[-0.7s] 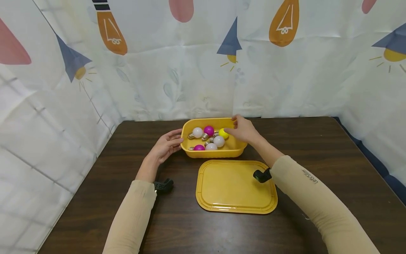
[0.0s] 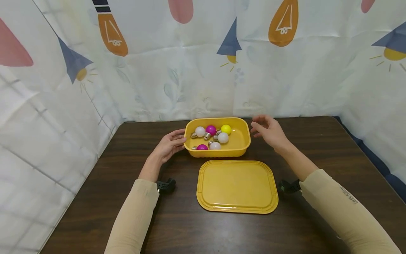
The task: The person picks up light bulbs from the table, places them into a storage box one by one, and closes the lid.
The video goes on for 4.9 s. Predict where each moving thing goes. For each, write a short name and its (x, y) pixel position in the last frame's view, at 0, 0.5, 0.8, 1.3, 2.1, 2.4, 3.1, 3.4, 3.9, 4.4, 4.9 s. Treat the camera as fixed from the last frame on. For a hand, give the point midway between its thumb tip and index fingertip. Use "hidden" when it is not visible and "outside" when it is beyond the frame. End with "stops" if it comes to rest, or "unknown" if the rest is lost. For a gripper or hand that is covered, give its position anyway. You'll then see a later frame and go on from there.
left hand: (179, 134) (178, 135) (173, 136) (173, 144) (181, 161) (182, 163) (188, 165) (190, 166) (190, 169) stops
right hand: (247, 122) (258, 130) (261, 136) (267, 147) (274, 161) (274, 165) (270, 168) (271, 169) (268, 169) (265, 171) (264, 171)

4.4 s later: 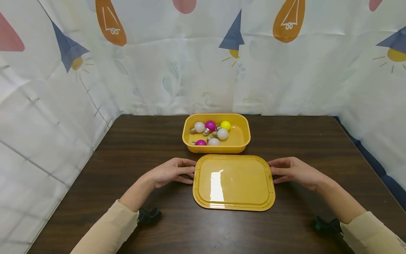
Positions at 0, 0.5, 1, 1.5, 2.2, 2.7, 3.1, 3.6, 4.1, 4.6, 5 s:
yellow plastic lid: (233, 182) (232, 179) (233, 179) (235, 181) (236, 175) (235, 169) (233, 165) (232, 155) (231, 145) (233, 146) (236, 147)
left hand: (189, 168) (190, 166) (190, 167) (191, 169) (190, 165) (190, 163) (189, 159) (187, 155) stops
right hand: (265, 168) (263, 168) (263, 168) (266, 170) (271, 165) (270, 158) (269, 156) (270, 152) (269, 149) stops

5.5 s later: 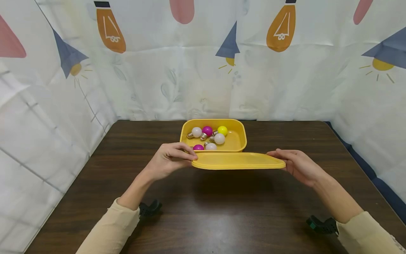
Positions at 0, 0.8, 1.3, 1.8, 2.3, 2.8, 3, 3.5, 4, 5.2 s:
yellow plastic lid: (238, 161) (240, 169) (238, 166) (237, 162) (236, 159) (232, 155) (231, 155) (227, 153) (225, 149) (217, 138)
left hand: (186, 165) (192, 174) (190, 169) (190, 157) (185, 150) (185, 149) (185, 149) (183, 148) (182, 144) (178, 133)
right hand: (267, 154) (270, 160) (270, 157) (269, 154) (266, 150) (264, 147) (263, 147) (259, 148) (253, 145) (243, 134)

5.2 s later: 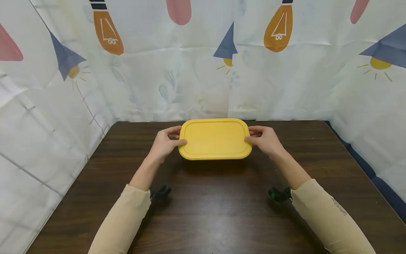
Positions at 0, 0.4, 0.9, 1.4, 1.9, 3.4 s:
right hand: (241, 134) (239, 131) (237, 129) (237, 130) (238, 130) (230, 131)

